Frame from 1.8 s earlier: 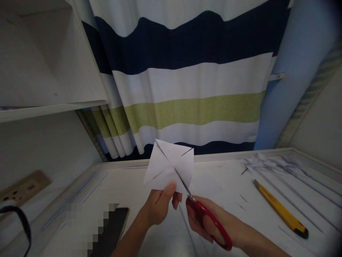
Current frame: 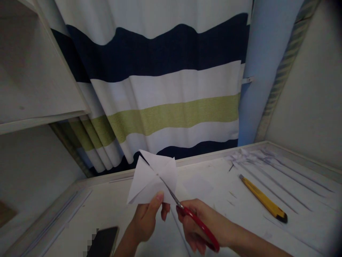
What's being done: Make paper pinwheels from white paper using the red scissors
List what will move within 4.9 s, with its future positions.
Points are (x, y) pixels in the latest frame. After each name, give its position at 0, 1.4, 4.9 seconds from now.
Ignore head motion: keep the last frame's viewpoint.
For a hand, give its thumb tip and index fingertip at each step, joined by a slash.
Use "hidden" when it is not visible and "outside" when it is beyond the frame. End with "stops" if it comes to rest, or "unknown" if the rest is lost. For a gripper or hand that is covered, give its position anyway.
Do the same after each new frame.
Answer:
white paper square with diagonal cuts: (155, 177) (175, 237) outside
red-handled scissors: (189, 216) (232, 251) outside
left hand: (164, 190)/(161, 218) outside unknown
right hand: (176, 224)/(180, 228) outside/(233, 246) (239, 197)/(234, 195)

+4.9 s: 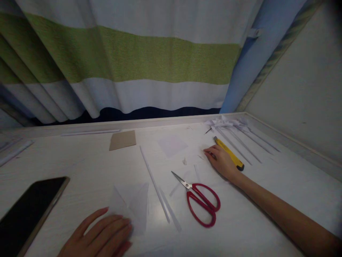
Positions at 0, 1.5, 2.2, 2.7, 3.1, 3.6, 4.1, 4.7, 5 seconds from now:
white paper square with diagonal cuts: (130, 207) (140, 207) (145, 219) (146, 227) (146, 233) (144, 237) stops
toothpick pin with white paper head: (205, 151) (203, 157) (169, 204) (140, 226) (136, 229) (128, 244) (129, 246) (128, 249) (127, 249)
right hand: (207, 153)/(203, 152) (205, 160)/(204, 155) (177, 209)/(168, 205) (147, 228)/(140, 224) (146, 233)/(135, 231) (137, 251)/(133, 244) (138, 253)/(132, 246) outside/(130, 251) outside/(131, 252)

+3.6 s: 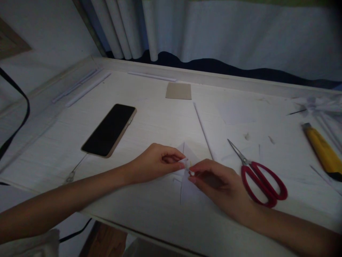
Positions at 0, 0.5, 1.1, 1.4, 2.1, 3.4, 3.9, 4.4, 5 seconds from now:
toothpick pin with white paper head: (190, 172) (189, 174) (188, 175) (188, 175) (188, 175) (187, 173) (186, 174) (184, 178) (184, 179)
right hand: (193, 180)/(191, 174) (192, 182)/(189, 175) (190, 184)/(186, 177) (190, 185)/(187, 178) (189, 184)/(186, 180) (189, 182)/(187, 173) (190, 184)/(187, 178) (187, 189)/(182, 181) (187, 188)/(179, 182)

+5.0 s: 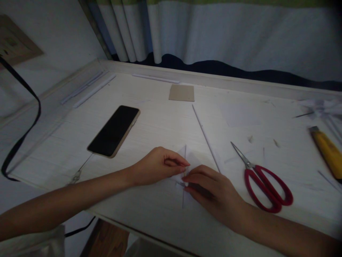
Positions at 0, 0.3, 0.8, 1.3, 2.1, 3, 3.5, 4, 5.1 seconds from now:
right hand: (189, 190)/(181, 183) (189, 189)/(184, 184) (189, 189)/(184, 183) (190, 190)/(185, 184) (190, 188)/(185, 185) (190, 188)/(186, 184) (188, 188)/(187, 176) stops

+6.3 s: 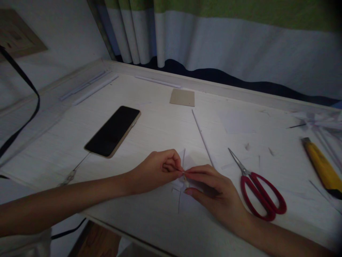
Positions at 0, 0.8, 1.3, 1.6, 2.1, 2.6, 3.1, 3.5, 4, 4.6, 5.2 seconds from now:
left hand: (184, 175)/(180, 171) (183, 176)/(181, 175) (184, 175)/(186, 171) (183, 177)/(187, 175) (188, 174)/(187, 177) (189, 173)/(188, 178) (189, 171)/(188, 177) (185, 174)/(187, 176) (185, 174)/(187, 176) (186, 178)/(190, 176) (185, 179)/(189, 176)
right hand: (188, 190)/(184, 176) (189, 193)/(183, 183) (186, 195)/(182, 185) (185, 197)/(181, 188) (187, 196)/(185, 188) stops

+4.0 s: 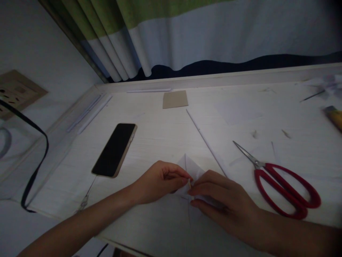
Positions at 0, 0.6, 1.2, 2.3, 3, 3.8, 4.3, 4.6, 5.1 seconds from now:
right hand: (196, 203)/(189, 198) (196, 204)/(189, 198) (195, 204)/(190, 197) (196, 204)/(189, 190) (197, 202)/(190, 190) (197, 202)/(191, 194) (197, 202)/(191, 195) (197, 202)/(191, 195) (195, 199)/(190, 192)

